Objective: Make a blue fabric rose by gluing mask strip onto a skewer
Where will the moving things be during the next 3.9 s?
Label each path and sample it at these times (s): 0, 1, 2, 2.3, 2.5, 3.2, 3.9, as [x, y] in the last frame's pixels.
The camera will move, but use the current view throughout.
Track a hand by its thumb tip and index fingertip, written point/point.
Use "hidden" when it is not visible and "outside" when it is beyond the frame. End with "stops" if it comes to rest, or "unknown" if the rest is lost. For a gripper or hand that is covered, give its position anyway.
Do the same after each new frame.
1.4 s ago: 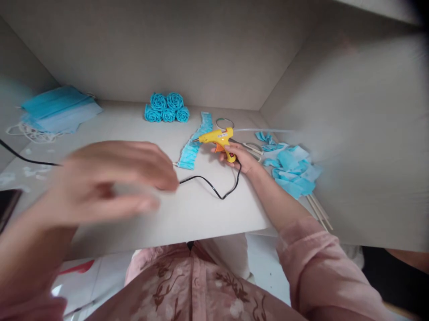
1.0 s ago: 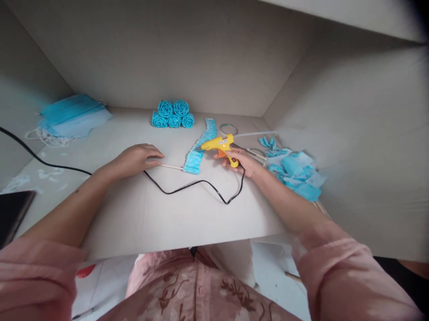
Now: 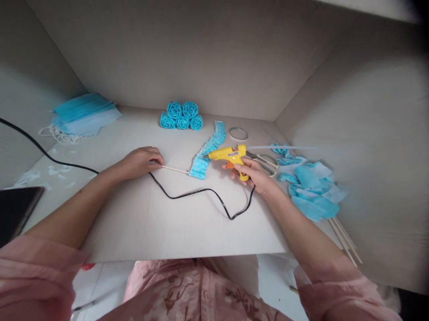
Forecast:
yellow hot glue gun: [231, 155] [232, 153] [234, 153] [234, 153] [233, 153] [234, 152] [226, 163]

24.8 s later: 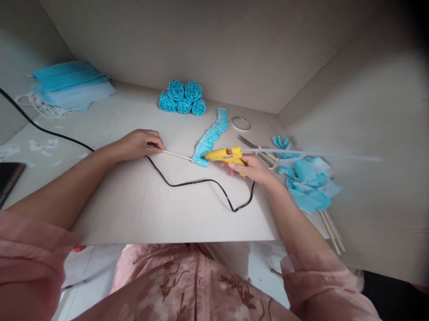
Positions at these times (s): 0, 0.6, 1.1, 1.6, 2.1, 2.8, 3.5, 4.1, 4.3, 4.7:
right hand: [227, 164]/[223, 166] [229, 163]/[225, 166] [230, 162]/[226, 165] [230, 162]/[226, 164] [231, 161]/[226, 164] [228, 164]/[227, 169] [232, 158]/[225, 162] [235, 156]/[227, 163] [234, 159]/[227, 164] [232, 161]/[227, 163]

